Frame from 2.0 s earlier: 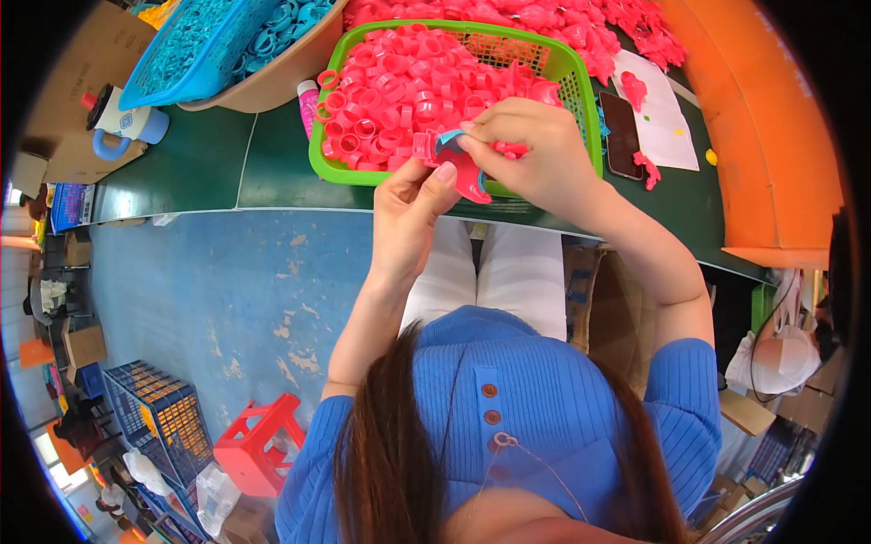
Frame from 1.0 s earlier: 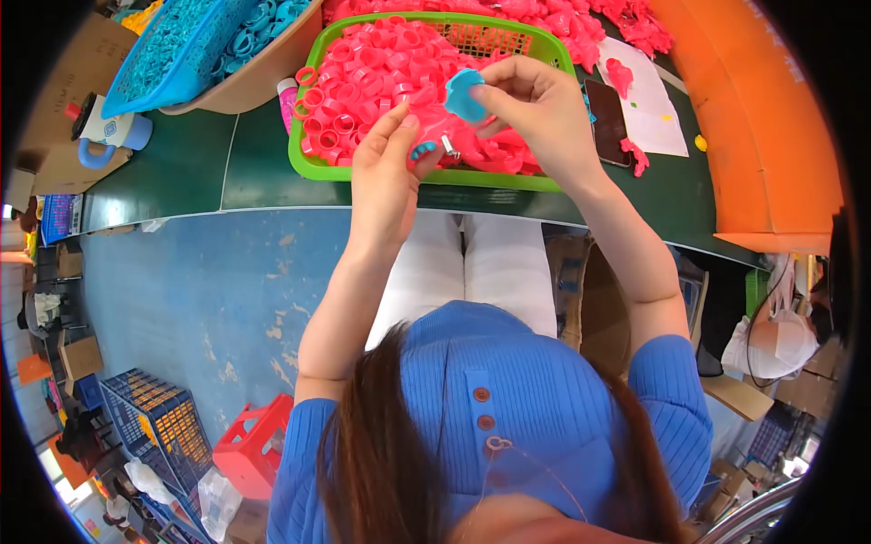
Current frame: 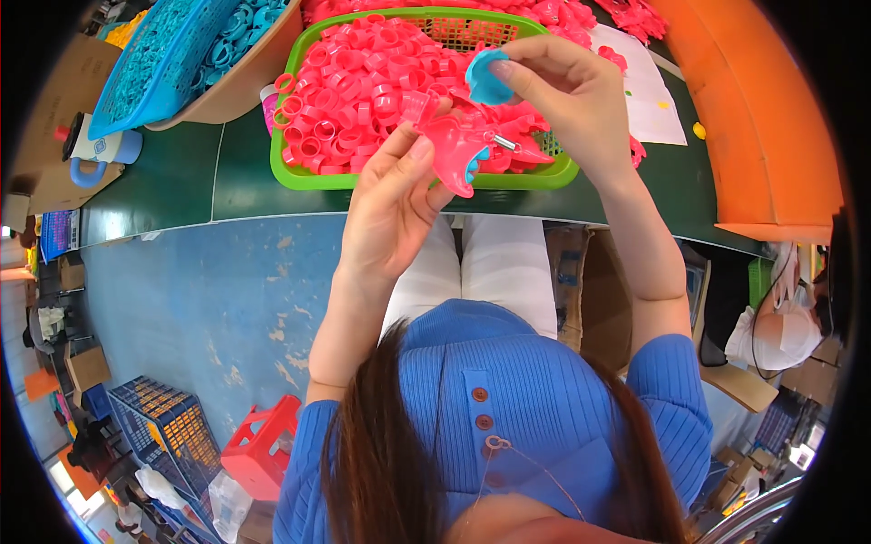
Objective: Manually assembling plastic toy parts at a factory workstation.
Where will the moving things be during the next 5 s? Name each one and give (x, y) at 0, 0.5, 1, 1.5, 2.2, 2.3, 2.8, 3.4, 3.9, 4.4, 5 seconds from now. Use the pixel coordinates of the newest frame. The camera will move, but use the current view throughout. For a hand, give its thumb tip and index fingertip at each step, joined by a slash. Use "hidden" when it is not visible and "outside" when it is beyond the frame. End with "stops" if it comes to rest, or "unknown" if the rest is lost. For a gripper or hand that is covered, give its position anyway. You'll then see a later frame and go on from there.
pink toy shell with blue spikes and metal nozzle: (453, 151) (447, 150) (448, 149) (449, 146) (443, 149) (441, 148) (451, 152) (437, 142) (415, 120) (381, 134) (388, 148)
blue toy belly piece: (489, 78) (443, 106) (440, 107) (444, 100) (435, 111) (434, 112) (446, 120) (458, 112) (450, 116) (417, 149) (424, 159)
left hand: (420, 137)/(436, 107) (413, 142)/(422, 125) (414, 139)/(424, 125) (417, 140)/(422, 124) (414, 139)/(418, 125) (417, 139)/(420, 125) (424, 139)/(421, 119) (416, 139)/(403, 100) (478, 168)/(410, 85) (434, 159)/(380, 114) (438, 179)/(401, 122)
right hand: (500, 77)/(494, 66) (474, 103)/(482, 97) (472, 103)/(479, 102) (477, 96)/(487, 94) (461, 112)/(470, 110) (462, 118)/(471, 113) (473, 124)/(480, 113) (471, 117)/(479, 100) (448, 106)/(457, 88) (409, 128)/(419, 130) (517, 121)/(519, 94)

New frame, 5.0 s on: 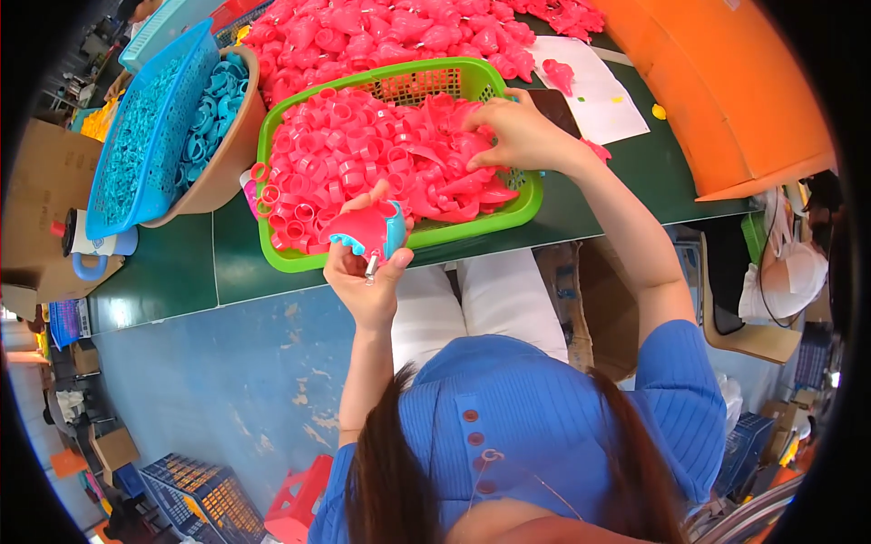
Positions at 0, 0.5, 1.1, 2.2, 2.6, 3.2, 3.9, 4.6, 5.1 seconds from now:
pink toy shell with blue spikes and metal nozzle: (361, 227) (383, 228) (443, 234) (470, 223) (474, 222) (471, 230) (472, 228) (493, 270) (490, 251)
blue toy belly piece: (395, 230) (417, 234) (473, 248) (496, 243) hidden hidden (508, 242) (500, 249) (497, 233)
pink toy shell half: hidden (534, 122) (553, 209) (583, 172) (500, 227) (501, 226) (493, 223) (505, 221) (501, 210)
left hand: (410, 247)/(368, 198) (431, 255)/(392, 198) (487, 273)/(450, 202) (507, 271)/(473, 195) (515, 272)/(493, 212) (514, 273)/(492, 216) (501, 258)/(493, 221) (506, 282)/(482, 204) (502, 260)/(465, 190)
right hand: (478, 162)/(475, 135) (529, 131)/(524, 113) (557, 210)/(562, 188) (575, 201)/(575, 169) (519, 264)/(497, 209) (517, 265)/(492, 214) (507, 272)/(477, 213) (502, 282)/(502, 211) (505, 275)/(505, 195)

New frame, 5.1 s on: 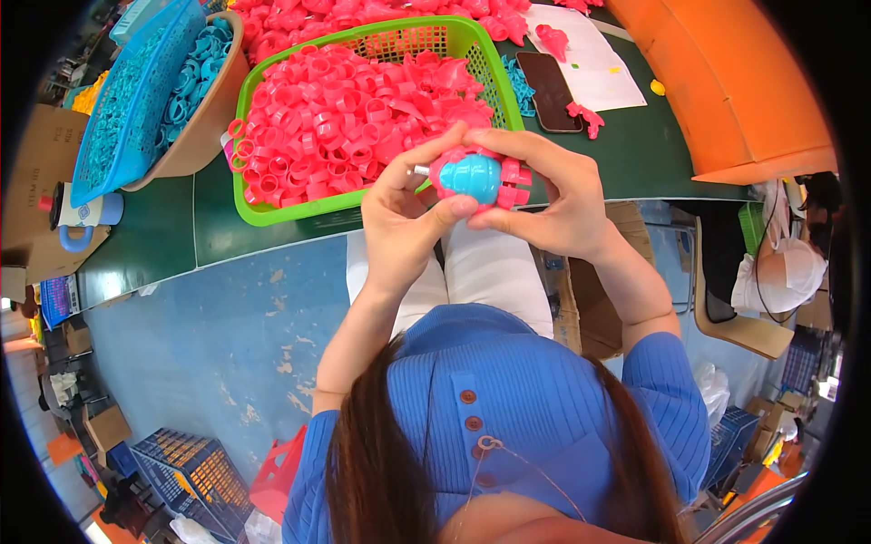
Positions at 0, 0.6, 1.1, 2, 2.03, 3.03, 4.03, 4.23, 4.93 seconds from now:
pink toy shell with blue spikes and metal nozzle: (463, 197) (439, 173) (447, 183) (456, 216) (457, 217) (477, 259) (468, 180) (480, 180) (464, 185)
blue toy belly piece: (471, 178) (448, 157) (455, 165) (463, 194) (460, 194) (481, 230) (470, 163) (484, 159) (473, 167)
pink toy shell half: (476, 154) (466, 147) (475, 155) (465, 164) (463, 164) (491, 197) (491, 159) (507, 156) (495, 156)
left hand: (476, 207)/(440, 135) (474, 203)/(420, 130) (481, 213)/(431, 139) (478, 242)/(434, 140) (475, 242)/(433, 142) (503, 285)/(463, 190) (462, 198)/(437, 156) (491, 216)/(459, 145) (495, 225)/(442, 139)
right hand: (479, 225)/(479, 135) (495, 216)/(475, 134) (497, 214)/(482, 146) (485, 232)/(479, 149) (485, 230)/(482, 148) (508, 214)/(521, 184) (467, 220)/(501, 157) (474, 213)/(516, 163) (512, 205)/(512, 163)

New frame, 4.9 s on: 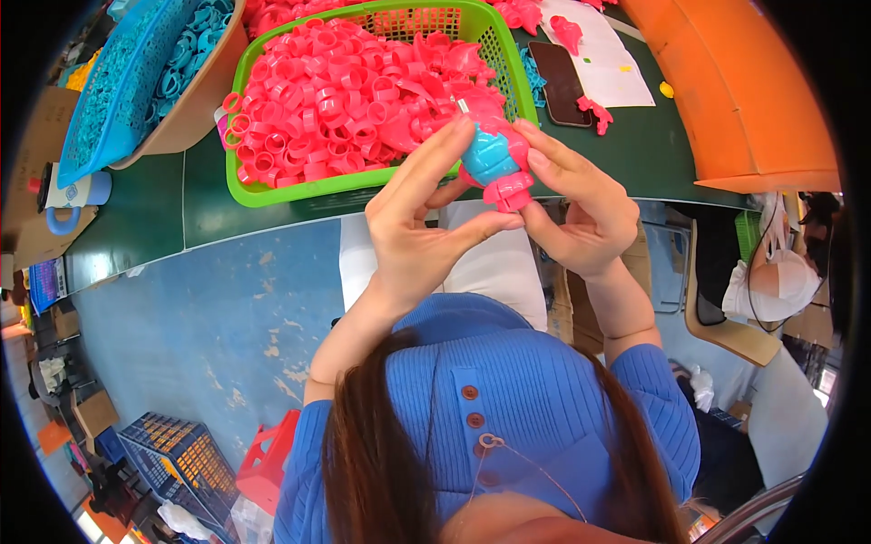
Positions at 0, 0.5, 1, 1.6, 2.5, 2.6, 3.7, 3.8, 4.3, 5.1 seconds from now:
pink toy shell with blue spikes and metal nozzle: (478, 174) (473, 185) (507, 176) (496, 203) (274, 172) (272, 170) (296, 151) (297, 152) (319, 158) (352, 166)
blue toy belly piece: (489, 155) (482, 166) (517, 151) (512, 181) (280, 183) (279, 180) (304, 163) (306, 166) (316, 169) (350, 182)
pink toy shell half: (513, 146) (507, 155) (520, 125) (506, 158) (302, 192) (301, 191) (328, 173) (332, 175) (338, 191) (366, 206)
pink plastic ring: hidden hidden hidden hidden hidden hidden (340, 119) (341, 125) (341, 149) (403, 182)
left hand: (507, 218)/(458, 124) (492, 217)/(451, 134) (503, 220)/(411, 119) (519, 227)/(493, 153) (286, 203)/(273, 165) (285, 202)/(273, 164) (321, 186)/(289, 146) (325, 191)/(291, 146) (290, 206)/(345, 143) (356, 226)/(363, 154)
right hand: (526, 198)/(533, 155) (533, 206)/(522, 168) (526, 205)/(557, 140) (550, 154)/(538, 154) (359, 115)/(355, 88) (358, 116)/(355, 90) (355, 125)/(330, 100) (354, 139)/(334, 106) (356, 187)/(333, 127) (402, 225)/(400, 157)

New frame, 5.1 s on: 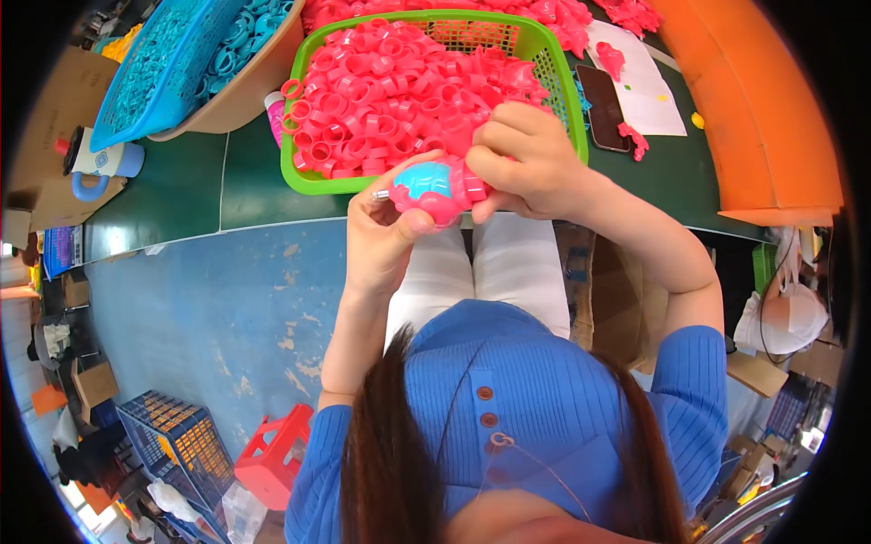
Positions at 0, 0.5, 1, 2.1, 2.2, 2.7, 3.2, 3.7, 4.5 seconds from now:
pink toy shell with blue spikes and metal nozzle: (427, 165) (548, 225) (628, 255) hidden hidden hidden hidden hidden hidden
blue toy belly piece: (423, 180) (545, 245) (638, 264) hidden hidden hidden hidden hidden hidden
pink toy shell half: (437, 205) (541, 271) (623, 263) hidden hidden hidden hidden hidden hidden
pink plastic ring: (475, 186) (586, 255) hidden hidden hidden hidden hidden hidden hidden
green basket of pink parts: (430, 102) (430, 102) (430, 102) (450, 117) (471, 155) (498, 278) (500, 266) (485, 265) (473, 281)
left hand: (432, 222)/(432, 156) (553, 298)/(542, 205) (576, 283)/(574, 254) (265, 169)/(283, 140) (286, 221)/(296, 180) (330, 301)/(365, 285) (393, 255)/(391, 232) (377, 239)/(380, 228) (362, 232)/(370, 237)
right hand: (470, 227)/(475, 163) (585, 288)/(566, 219) (637, 261)/(632, 265) (596, 133)/(582, 127) (624, 173)/(606, 162) (629, 315)/(618, 306) (599, 288)/(591, 282) (591, 232)/(603, 253) (622, 29)/(626, 24)

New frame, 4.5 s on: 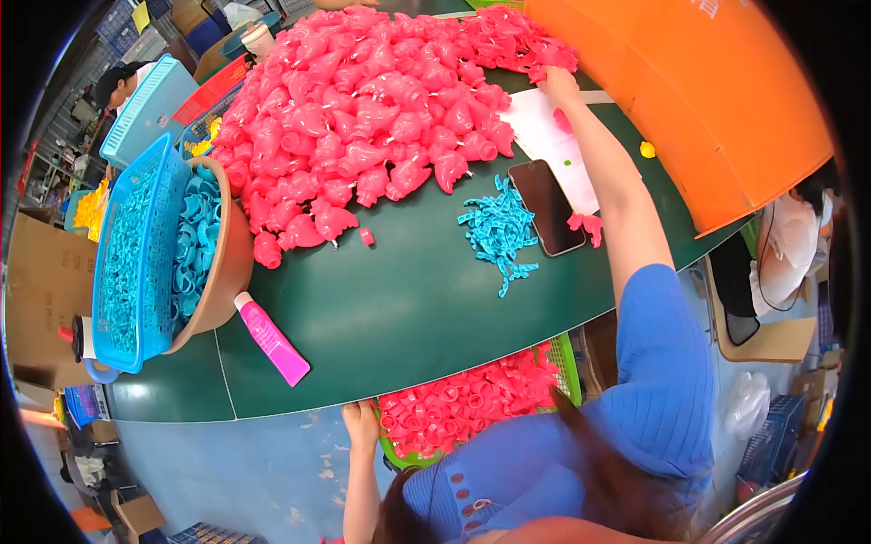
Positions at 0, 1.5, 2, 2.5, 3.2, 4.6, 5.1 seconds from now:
pink toy shell half: hidden (435, 326) (434, 340) (457, 343) (434, 339) stops
small blue plastic insert: hidden (519, 272) (496, 290) (467, 317) (464, 311) (452, 322) (443, 320)
left hand: (360, 391)/(368, 392) (428, 337)/(437, 300) (451, 352)/(423, 301) (489, 361)/(428, 306) (460, 352)/(416, 307) (458, 351)/(410, 312) (457, 349)/(407, 308)
right hand: (543, 84)/(545, 75) (525, 282)/(523, 271) (504, 295)/(497, 283) (475, 328)/(473, 318) (480, 321)/(473, 312) (465, 325)/(457, 311) (462, 326)/(456, 318)

